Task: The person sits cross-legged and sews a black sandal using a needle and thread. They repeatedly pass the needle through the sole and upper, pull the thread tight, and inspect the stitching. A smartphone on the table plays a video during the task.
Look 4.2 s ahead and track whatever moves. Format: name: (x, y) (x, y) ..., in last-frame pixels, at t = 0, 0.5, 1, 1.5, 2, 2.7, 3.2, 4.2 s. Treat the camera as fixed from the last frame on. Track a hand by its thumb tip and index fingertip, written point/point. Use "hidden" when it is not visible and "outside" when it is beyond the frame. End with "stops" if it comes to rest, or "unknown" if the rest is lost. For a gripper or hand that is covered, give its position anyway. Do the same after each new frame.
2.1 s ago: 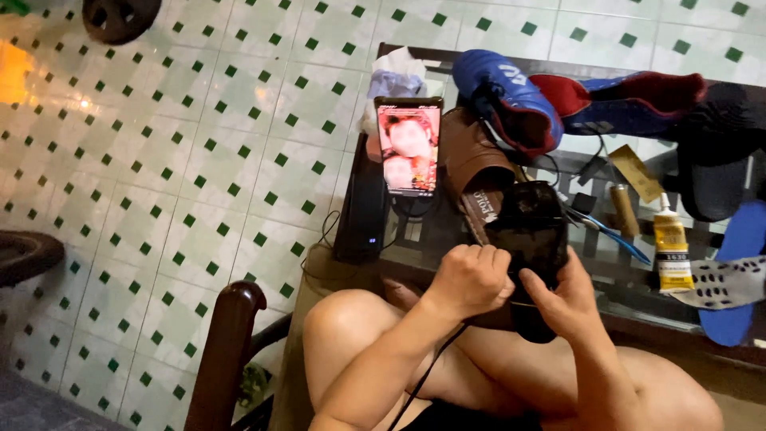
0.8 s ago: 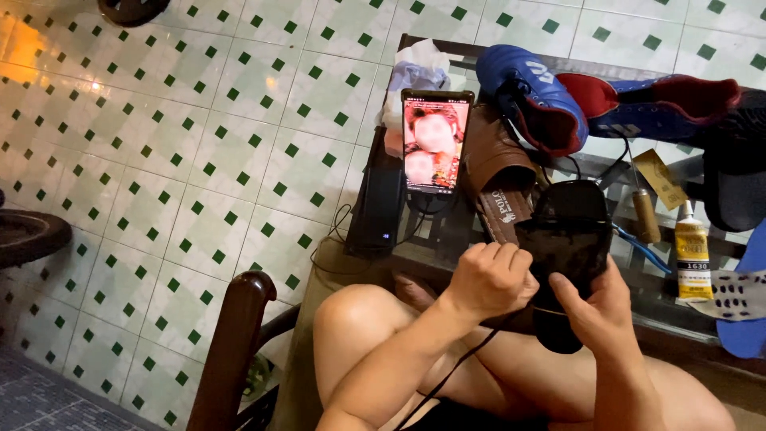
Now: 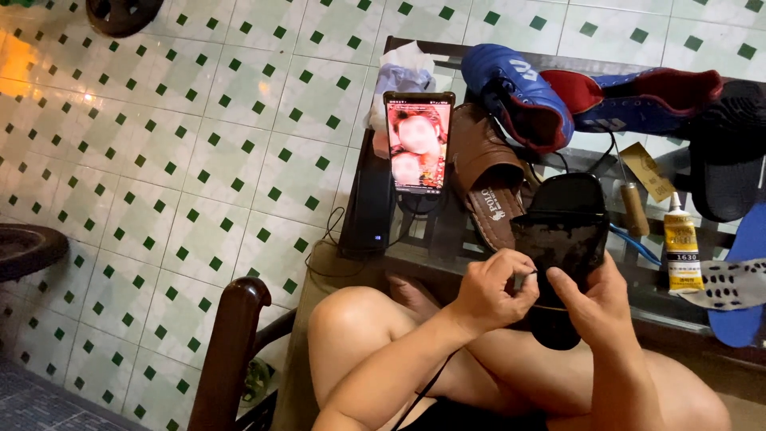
thick black thread: (445, 364) (466, 345) (472, 343) (475, 341) (476, 344) (467, 350) (478, 345) (497, 341)
left hand: (531, 277)/(526, 271) (525, 263)/(528, 257) (520, 257)/(517, 251) (535, 273)/(524, 277) (532, 276)/(525, 279) (530, 264)/(521, 270) (524, 268)/(515, 270) (541, 269)/(519, 270)

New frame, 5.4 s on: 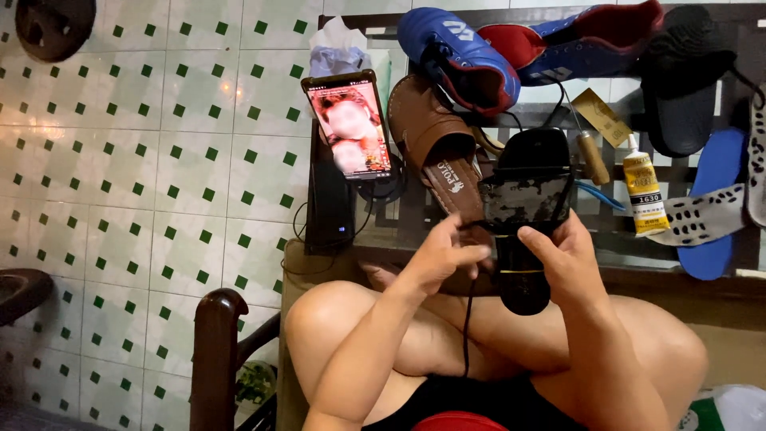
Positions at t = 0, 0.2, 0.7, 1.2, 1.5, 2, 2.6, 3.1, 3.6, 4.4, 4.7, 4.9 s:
black sandal with camouflage strap: (527, 218) (522, 219) (521, 223) (531, 217) (526, 222) (525, 223) (544, 220) (521, 223) (515, 224) (581, 216) (594, 208) (606, 200)
thick black thread: (470, 305) (469, 302) (468, 300) (479, 297) (480, 300) (479, 300) (471, 230) (468, 227) (454, 217) (410, 230) (400, 227) (465, 291)
left hand: (484, 252)/(483, 224) (485, 224)/(481, 232) (453, 221)/(455, 227) (465, 235)/(467, 237) (495, 235)/(486, 245) (475, 229)/(469, 241) (455, 267)/(444, 277) (498, 241)/(484, 255) (481, 237)/(476, 245) (272, 224)/(272, 220) (261, 212)/(250, 228) (273, 277)/(270, 283)
right hand: (525, 232)/(531, 209) (517, 235)/(525, 212) (517, 241)/(525, 215) (527, 234)/(536, 208) (524, 239)/(529, 213) (520, 240)/(528, 215) (542, 234)/(550, 215) (523, 240)/(524, 218) (510, 241)/(516, 218) (581, 242)/(581, 205) (595, 232)/(597, 197) (605, 224)/(612, 190)

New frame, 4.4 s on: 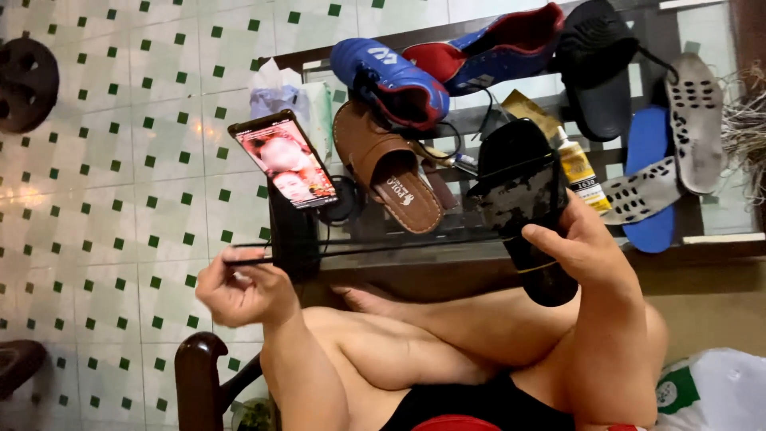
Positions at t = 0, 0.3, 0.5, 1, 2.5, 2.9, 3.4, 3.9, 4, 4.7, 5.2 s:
black sandal with camouflage strap: (528, 211) (539, 201) (550, 192) (535, 205) (496, 212) (493, 212) (466, 211) (471, 215) stops
thick black thread: (365, 248) (355, 247) (401, 303) (480, 261) (465, 248) (456, 245) (445, 242) (457, 233) (457, 233) (456, 235) (455, 242)
left hand: (230, 263)/(229, 260) (218, 253)/(208, 270) (215, 317)/(204, 324) (457, 267)/(450, 236) (468, 253)/(463, 273) (472, 246)/(468, 239) (455, 238)/(453, 239) (456, 246)/(452, 243) (455, 246)/(451, 242) (454, 253)/(452, 243) (450, 244)/(444, 247)
right hand: (532, 235)/(527, 200) (543, 224)/(541, 190) (553, 215)/(555, 182) (528, 232)/(539, 198) (489, 237)/(495, 210) (491, 232)/(494, 202) (480, 242)/(487, 234) (469, 228)/(465, 227) (469, 228)/(465, 226) (463, 231)/(465, 230) (462, 243)/(462, 241)

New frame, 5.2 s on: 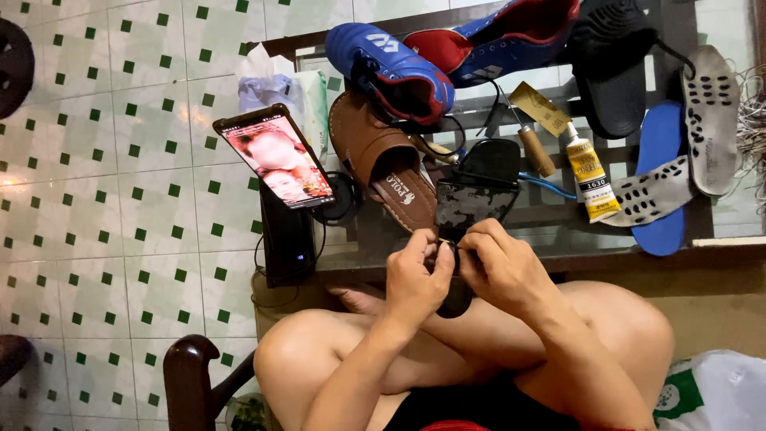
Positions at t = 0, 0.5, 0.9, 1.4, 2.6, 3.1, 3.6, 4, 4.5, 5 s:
black sandal with camouflage strap: (474, 221) (475, 221) (494, 216) (515, 244) (504, 240) (498, 240) (495, 236) (478, 237) (466, 234) (449, 215)
thick black thread: (455, 244) (452, 245) (456, 243) (469, 259) (472, 259) (462, 256) (467, 254) (510, 260) (544, 254) (523, 293)
left hand: (449, 246)/(443, 248) (449, 243)/(446, 254) (453, 245)/(445, 250) (469, 269)/(464, 268) (474, 273)/(472, 267) (467, 266)/(464, 267) (465, 269)/(459, 260) (447, 260)/(441, 249) (437, 258)/(432, 250) (427, 240)/(423, 235)
right hand: (462, 245)/(462, 243) (460, 251)/(459, 249) (473, 252)/(465, 244) (487, 269)/(479, 266) (483, 270)/(489, 285) (480, 254)/(470, 256) (481, 267)/(477, 261) (544, 257)/(546, 256) (622, 255)/(636, 229) unknown

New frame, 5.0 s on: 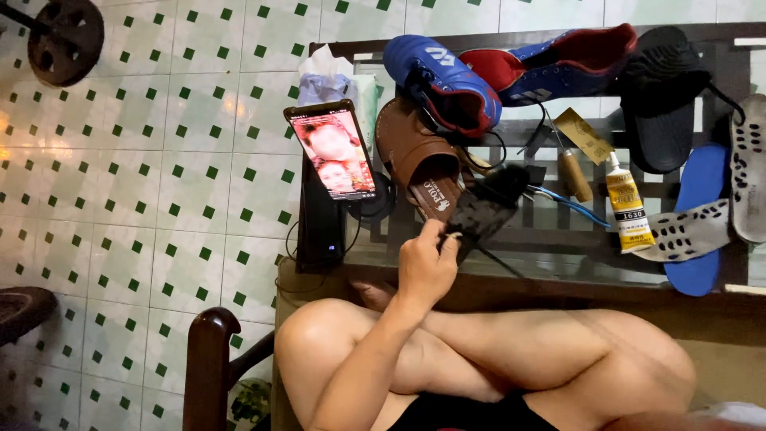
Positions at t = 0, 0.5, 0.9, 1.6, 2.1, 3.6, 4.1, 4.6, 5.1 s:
black sandal with camouflage strap: (478, 218) (468, 199) (498, 215) (501, 213) (504, 217) stops
thick black thread: (546, 301) (517, 344) (467, 248) (474, 249) (473, 237) (482, 240) (479, 238) hidden hidden
left hand: (453, 240)/(449, 234) (453, 221)/(453, 205) (475, 235)/(468, 235) (472, 236)/(476, 258) (461, 239)/(466, 249) (479, 247)/(477, 261) (474, 244)/(475, 260) (481, 246)/(475, 244) (477, 236)/(475, 236)

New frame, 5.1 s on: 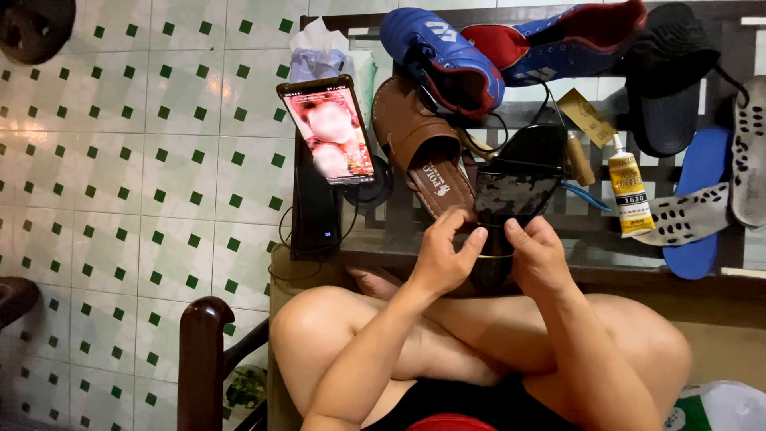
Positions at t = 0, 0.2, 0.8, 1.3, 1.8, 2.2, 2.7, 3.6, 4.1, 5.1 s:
black sandal with camouflage strap: (513, 206) (510, 206) (494, 197) (500, 206) (501, 206) (504, 206) (505, 211) (508, 213) (513, 211) (525, 225)
thick black thread: hidden hidden (477, 218) (478, 228) (489, 226) (481, 231) (486, 234) (481, 237) (483, 237) (496, 250)
left hand: (483, 226)/(480, 226) (481, 230)/(481, 230) (471, 224)/(470, 225) (477, 236)/(475, 231) (477, 237)/(473, 231) (483, 241)/(477, 231) (485, 248)/(480, 232) (480, 244)/(473, 214) (475, 238)/(480, 234) (487, 250)/(493, 250)
right hand: (511, 223)/(502, 218) (508, 222)/(498, 214) (486, 224)/(489, 216) (485, 224)/(489, 223) (510, 222)/(509, 226) (492, 224)/(489, 225) (494, 228)/(497, 236) (494, 239)/(496, 238) (490, 238)/(492, 242) (501, 241)/(517, 255)

